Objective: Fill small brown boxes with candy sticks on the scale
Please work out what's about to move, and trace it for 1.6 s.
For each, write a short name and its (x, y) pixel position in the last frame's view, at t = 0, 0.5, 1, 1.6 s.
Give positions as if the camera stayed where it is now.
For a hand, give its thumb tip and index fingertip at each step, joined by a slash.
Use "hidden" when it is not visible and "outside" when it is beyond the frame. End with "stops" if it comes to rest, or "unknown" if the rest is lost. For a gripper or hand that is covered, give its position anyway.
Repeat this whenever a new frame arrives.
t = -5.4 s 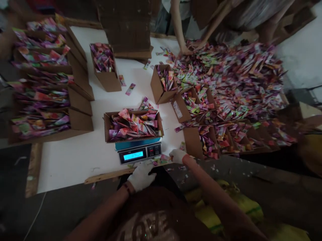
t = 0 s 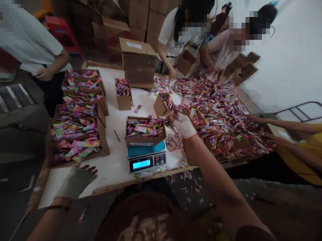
small brown candy box: (78, 149) (81, 146) (85, 142) (85, 142)
bunch of purple candy sticks: (175, 114) (176, 108) (183, 109) (176, 112)
right hand: (165, 117)/(167, 118) (161, 115)/(161, 117) (170, 112)/(168, 117) (163, 116)/(162, 123)

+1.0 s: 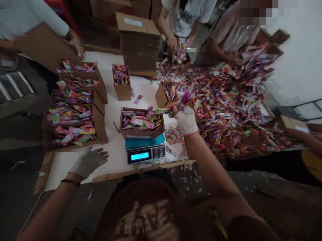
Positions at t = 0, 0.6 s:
bunch of purple candy sticks: (183, 101) (175, 104)
left hand: (97, 144)/(100, 147) (137, 118)/(136, 118)
right hand: (167, 104)/(167, 109) (159, 109)/(159, 117)

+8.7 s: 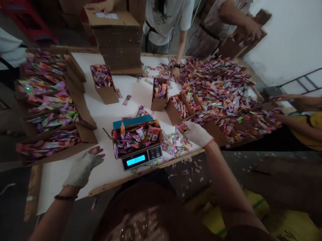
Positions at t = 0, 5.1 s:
right hand: (181, 131)/(179, 130) (138, 101)/(141, 100)

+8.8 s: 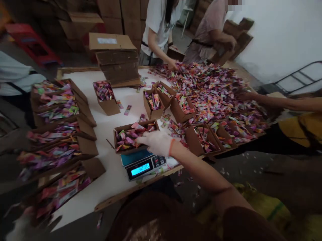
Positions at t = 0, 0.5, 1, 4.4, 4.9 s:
small brown candy box: (135, 137) (136, 138) (136, 138) hidden (60, 168)
bunch of colorful candy sticks: hidden hidden hidden (174, 131) (134, 117)
right hand: (146, 145)/(137, 142) (171, 159)/(169, 143) (181, 143)/(174, 139) (178, 137)/(176, 136) (149, 128)/(141, 129)

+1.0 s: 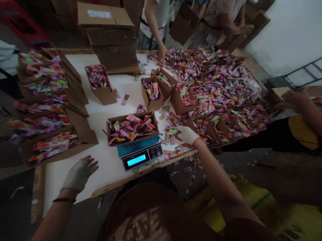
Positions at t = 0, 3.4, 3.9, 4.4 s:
small brown candy box: (132, 129) hidden (53, 157) (53, 157)
bunch of colorful candy sticks: hidden (173, 123) (128, 107) (177, 105)
right hand: (178, 136)/(172, 132) (176, 129)/(174, 128) (144, 119)/(135, 121) (170, 114)/(171, 112)

